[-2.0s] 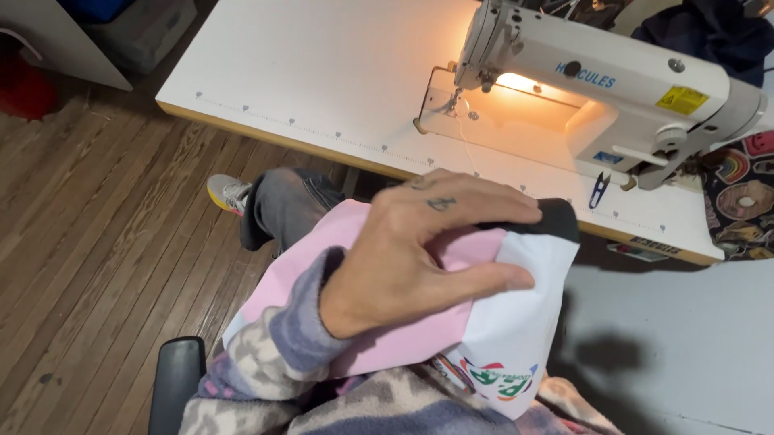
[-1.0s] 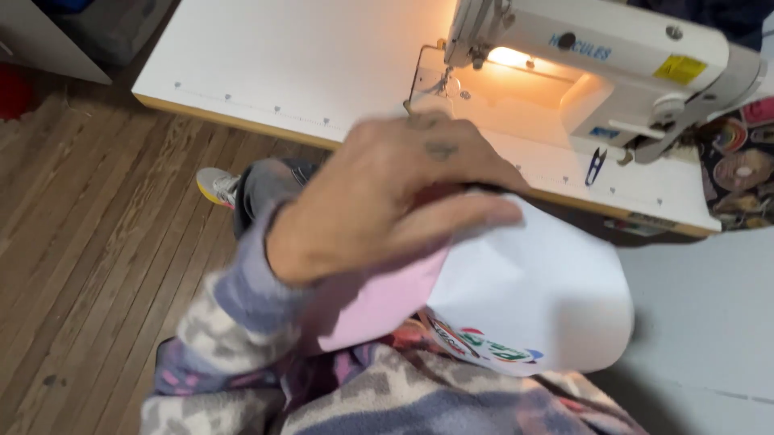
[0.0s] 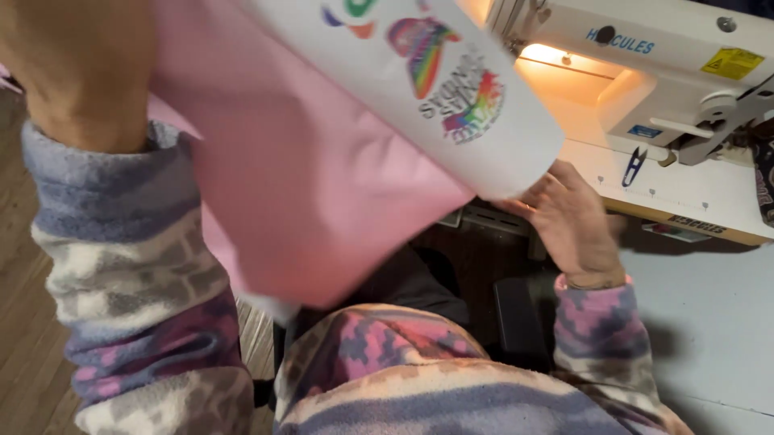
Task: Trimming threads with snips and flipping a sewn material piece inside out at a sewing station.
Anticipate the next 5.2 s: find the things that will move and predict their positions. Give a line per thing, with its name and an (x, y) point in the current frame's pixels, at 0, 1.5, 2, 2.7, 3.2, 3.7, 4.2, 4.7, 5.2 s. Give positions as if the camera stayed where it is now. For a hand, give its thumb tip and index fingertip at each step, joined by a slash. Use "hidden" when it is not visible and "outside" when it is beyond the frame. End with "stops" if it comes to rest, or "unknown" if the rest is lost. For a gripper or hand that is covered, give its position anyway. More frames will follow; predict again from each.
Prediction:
pink, white and black sewn fabric piece: (327, 133) hidden (238, 138) (367, 194) (351, 197) (327, 198) (311, 201) (298, 191) (307, 199)
right hand: (567, 209)/(527, 157) (614, 258)/(670, 249) (455, 257)/(491, 214) (504, 254)/(511, 236) (501, 214)/(513, 163) (428, 174)/(443, 172) (377, 179)/(379, 177) (354, 212)/(356, 195) (347, 254)/(339, 231)

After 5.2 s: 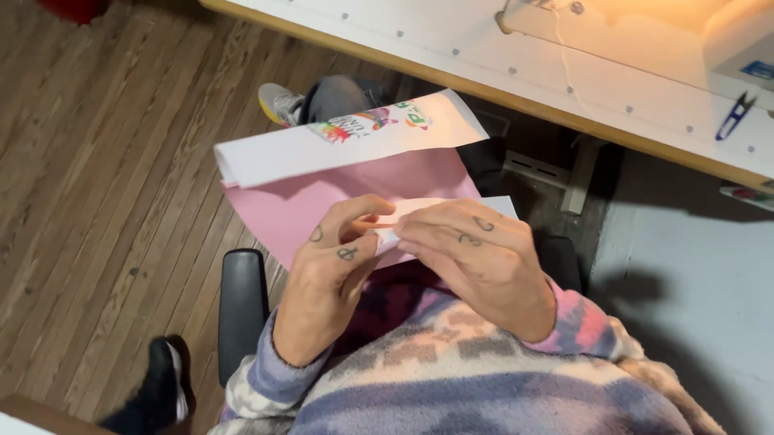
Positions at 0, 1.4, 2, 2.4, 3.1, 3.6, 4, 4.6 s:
pink, white and black sewn fabric piece: (363, 181) (404, 184) (393, 152) (397, 146) (388, 156) (400, 157) (405, 147) (395, 139)
left hand: (381, 252)/(393, 236) (365, 257)/(358, 244) (357, 232)/(325, 229) (371, 234)/(373, 220) (371, 255)/(367, 236) (376, 253)/(383, 242) (383, 246)/(374, 223) (381, 241)/(390, 228)
right hand: (410, 248)/(405, 223) (456, 254)/(462, 231) (418, 233)/(425, 211) (402, 237)/(407, 214) (453, 200)/(441, 183) (422, 177)/(407, 152) (384, 214)/(360, 194) (395, 241)/(395, 217)

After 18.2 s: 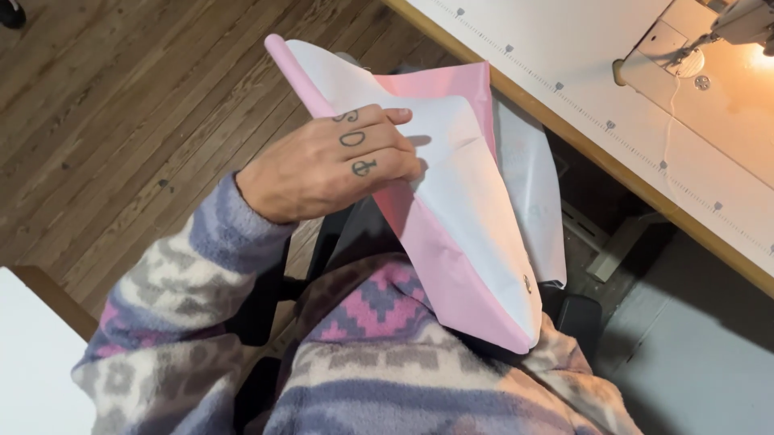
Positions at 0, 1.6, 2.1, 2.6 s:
left hand: (403, 176)/(414, 169) (402, 187)/(423, 172) (403, 194)/(420, 176) (406, 203)/(420, 193)
right hand: (733, 201)/(739, 182) (434, 197)/(440, 173) unknown

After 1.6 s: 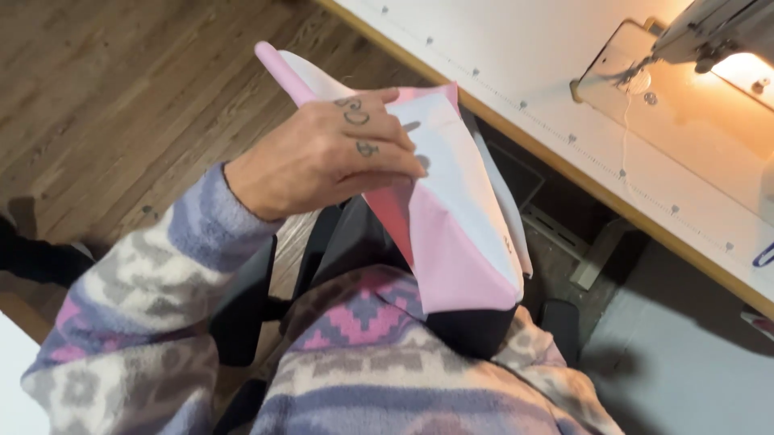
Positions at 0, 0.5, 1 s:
left hand: (398, 188)/(419, 171) (399, 194)/(415, 175) (403, 202)/(416, 192)

